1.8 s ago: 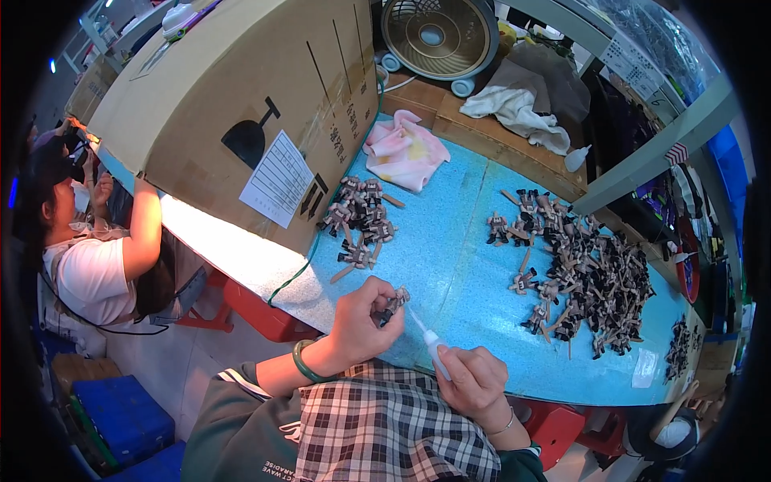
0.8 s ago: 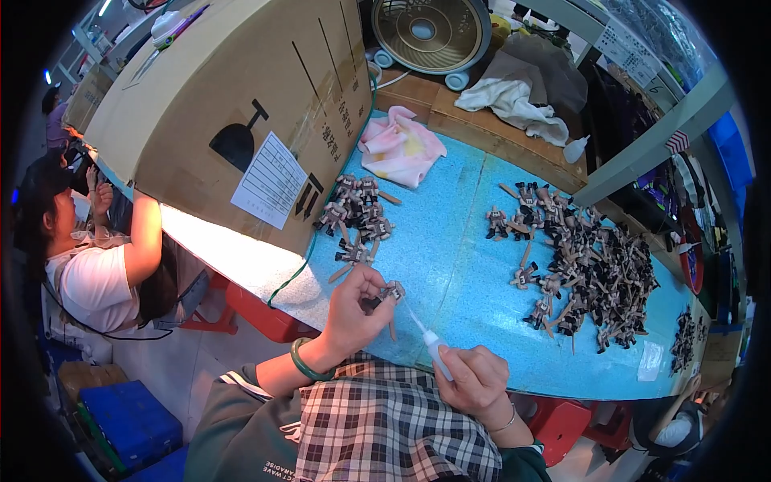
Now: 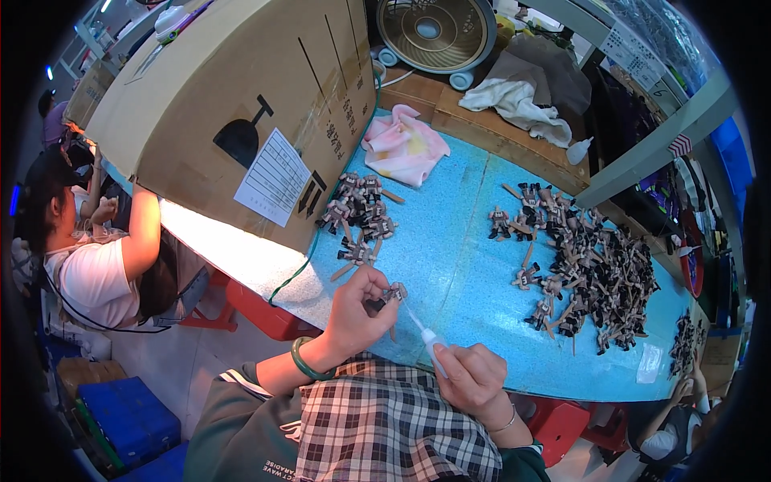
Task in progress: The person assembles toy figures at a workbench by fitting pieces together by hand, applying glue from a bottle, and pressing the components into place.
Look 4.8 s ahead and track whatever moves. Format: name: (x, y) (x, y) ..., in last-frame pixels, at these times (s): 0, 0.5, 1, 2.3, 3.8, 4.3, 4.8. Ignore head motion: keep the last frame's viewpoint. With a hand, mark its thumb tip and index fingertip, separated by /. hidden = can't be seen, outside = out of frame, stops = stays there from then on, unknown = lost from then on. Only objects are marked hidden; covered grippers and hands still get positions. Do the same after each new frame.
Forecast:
small gray and black toy figure: (388, 296) (387, 294) (378, 292) (405, 320) (399, 322) (401, 316) (402, 315)
small white glue bottle with thin nozzle: (435, 349) (462, 349) (467, 231) (445, 201) stops
left hand: (396, 300)/(384, 288) (394, 297)/(382, 287) (382, 295)/(373, 285) (410, 330)/(404, 318) (400, 332)/(399, 321) (405, 324)/(401, 313) (406, 322)/(401, 312)
right hand: (441, 357)/(438, 348) (463, 348)/(468, 333) (458, 232)/(458, 213) (422, 315)/(409, 308) (410, 318)/(403, 312) (417, 309)/(406, 305) (419, 306)/(407, 304)

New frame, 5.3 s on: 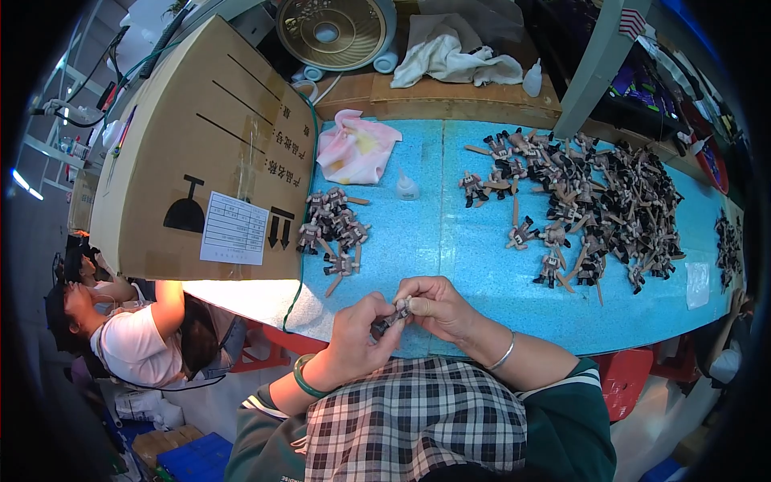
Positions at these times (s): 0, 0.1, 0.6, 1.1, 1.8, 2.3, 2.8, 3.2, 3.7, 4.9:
small gray and black toy figure: (394, 316) (395, 318) (396, 324) (397, 325) (401, 345) (401, 338) (393, 315) (397, 303) (384, 311) (410, 307)
left hand: (401, 322)/(390, 312) (401, 325)/(390, 315) (399, 332)/(391, 325) (399, 333)/(392, 326) (405, 349)/(397, 351) (406, 345)/(394, 345) (399, 322)/(387, 311) (406, 309)/(396, 282) (367, 290)/(383, 305) (398, 316)/(398, 306)
right hand: (410, 304)/(399, 302) (410, 308)/(399, 306) (407, 318)/(397, 313) (408, 319)/(397, 315) (413, 351)/(402, 339) (412, 342)/(399, 332) (408, 301)/(398, 301) (410, 278)/(400, 289) (403, 306)/(398, 294) (419, 309)/(407, 295)

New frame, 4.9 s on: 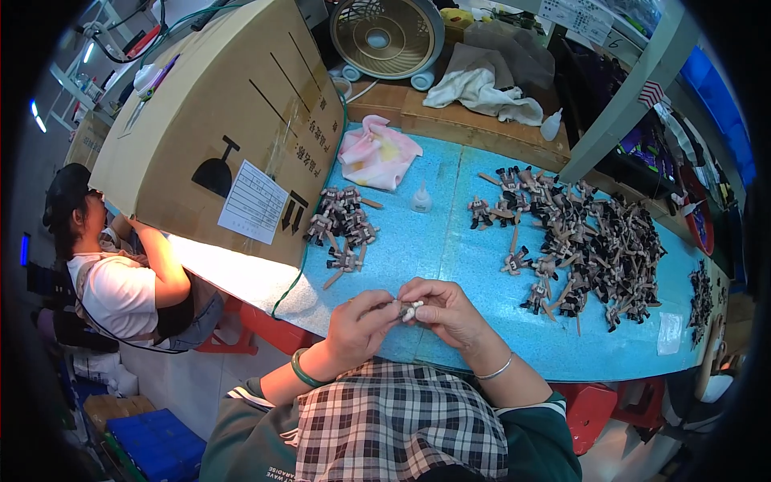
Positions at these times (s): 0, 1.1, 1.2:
left hand: (394, 318)/(397, 308) (392, 315)/(387, 281) (394, 316)/(391, 284)

